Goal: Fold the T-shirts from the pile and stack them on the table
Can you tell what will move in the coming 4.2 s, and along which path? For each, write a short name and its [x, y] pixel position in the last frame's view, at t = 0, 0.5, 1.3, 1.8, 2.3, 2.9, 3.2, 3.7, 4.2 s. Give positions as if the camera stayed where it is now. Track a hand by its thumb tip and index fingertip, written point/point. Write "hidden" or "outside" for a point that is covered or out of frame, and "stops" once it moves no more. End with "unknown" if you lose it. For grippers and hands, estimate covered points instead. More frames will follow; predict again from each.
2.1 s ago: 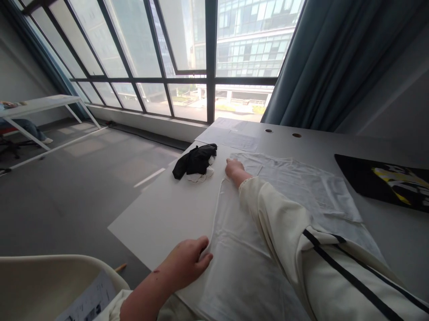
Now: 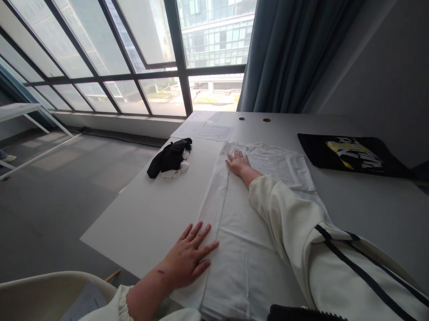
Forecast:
white T-shirt: [255, 218] [266, 218] [279, 217] [268, 218] [248, 222] [244, 217] [246, 216] [247, 217] [248, 221]
left hand: [206, 263]/[219, 244] [214, 250]/[219, 241] outside outside [251, 302]/[257, 301] outside/[273, 293] outside/[274, 293] [245, 293]/[258, 269] [212, 255]/[217, 233]
right hand: [227, 160]/[229, 154] [305, 182]/[301, 175] unknown

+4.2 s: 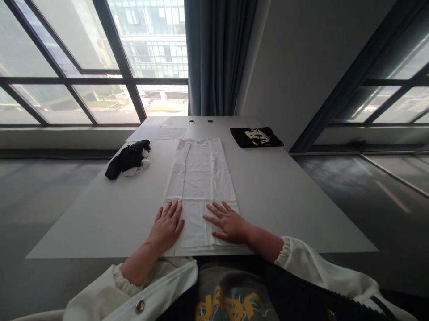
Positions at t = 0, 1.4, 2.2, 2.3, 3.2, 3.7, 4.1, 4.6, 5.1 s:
white T-shirt: [200, 185] [200, 195] [200, 196] [199, 196] [200, 198] [204, 204] [213, 246] [214, 193] [207, 185]
left hand: [181, 222]/[182, 207] [174, 234]/[173, 238] [168, 258]/[176, 235] [162, 253]/[170, 239] [161, 241]/[166, 241] [159, 235]/[163, 233] [132, 235]/[139, 233] [151, 158]/[153, 162] [177, 157]/[176, 162]
right hand: [212, 237]/[203, 218] [224, 244]/[218, 246] [229, 259]/[214, 236] [231, 258]/[218, 236] [238, 238]/[231, 233] [252, 229]/[253, 237] [295, 233]/[283, 229] [266, 151]/[261, 156] [229, 152]/[230, 157]

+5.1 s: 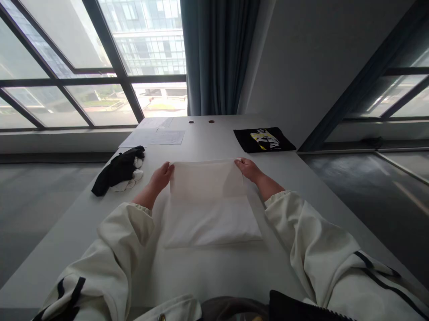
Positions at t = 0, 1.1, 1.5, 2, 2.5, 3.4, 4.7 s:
left hand: [173, 166]/[171, 172] [197, 188]/[198, 178] [195, 194]/[200, 188] [195, 249]/[206, 226] [186, 240]/[203, 231] [165, 220]/[172, 218] [170, 213]/[173, 203]
right hand: [233, 160]/[235, 165] [217, 186]/[213, 176] [222, 189]/[217, 180] [226, 230]/[217, 213] [228, 242]/[213, 226] [247, 222]/[238, 215] [247, 210]/[240, 201]

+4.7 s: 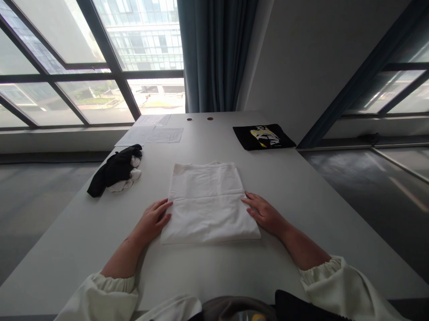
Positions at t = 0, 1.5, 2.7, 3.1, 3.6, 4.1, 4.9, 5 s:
white T-shirt: [208, 202] [208, 201] [207, 199] [212, 210] [210, 199] stops
left hand: [170, 214]/[173, 203] [169, 211]/[172, 200] [163, 225]/[168, 225] [154, 220]/[156, 222] [174, 185]/[174, 188] [204, 199]/[201, 187] [188, 199]/[182, 187] [186, 199]/[179, 187]
right hand: [248, 209]/[240, 200] [244, 206]/[239, 195] [257, 216]/[253, 217] [278, 202]/[273, 204] [243, 179]/[243, 181] [220, 192]/[219, 181] [229, 196]/[232, 182] [230, 195]/[232, 182]

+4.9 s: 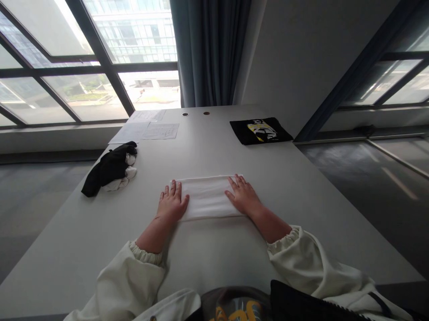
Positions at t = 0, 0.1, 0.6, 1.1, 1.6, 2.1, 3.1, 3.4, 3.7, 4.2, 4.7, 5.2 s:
white T-shirt: [208, 196] [208, 196] [207, 196] [209, 197] [209, 199] [209, 204] [206, 203] [205, 203] [203, 205] [204, 203] [210, 191] [222, 125]
left hand: [186, 195]/[180, 183] [184, 196]/[176, 184] [178, 199]/[170, 185] [177, 190]/[169, 176] [175, 185]/[174, 181] [173, 187]/[173, 186] [164, 185]/[164, 188] [163, 185]/[163, 184] [166, 187]/[163, 186] [164, 186]/[164, 187] [166, 187]/[163, 186] [167, 189]/[166, 188]
right hand: [227, 191]/[229, 177] [227, 190]/[229, 178] [238, 188]/[242, 176] [238, 186]/[240, 174] [243, 182]/[245, 169] [238, 186]/[242, 174] [236, 189]/[233, 178] [235, 191]/[233, 177] [233, 202]/[227, 186] [236, 199]/[230, 180] [236, 181]/[224, 162] [240, 108]/[231, 90]

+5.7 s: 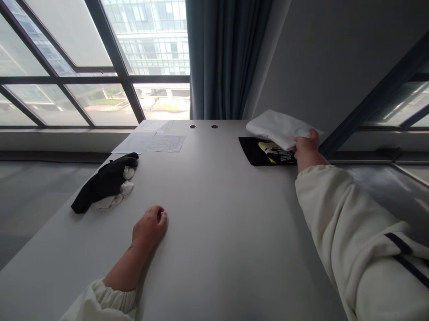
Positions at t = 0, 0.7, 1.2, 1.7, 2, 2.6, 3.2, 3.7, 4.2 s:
white T-shirt: [280, 128] [276, 149] [275, 150] [275, 151] stops
left hand: [162, 214]/[162, 213] [163, 213]/[163, 213] [163, 214]/[163, 214] [164, 214]/[163, 215] [164, 214]/[163, 215] [164, 214]/[164, 215] [136, 199]/[133, 194] [121, 188]/[109, 182] [134, 171]/[139, 165]
right hand: [293, 136]/[299, 123] [276, 167]/[283, 164] [272, 167]/[277, 161] [286, 176]/[284, 171] [281, 177]/[283, 170] [272, 175]/[281, 168] [272, 183]/[278, 173] [248, 216]/[243, 208] [230, 235]/[223, 228]

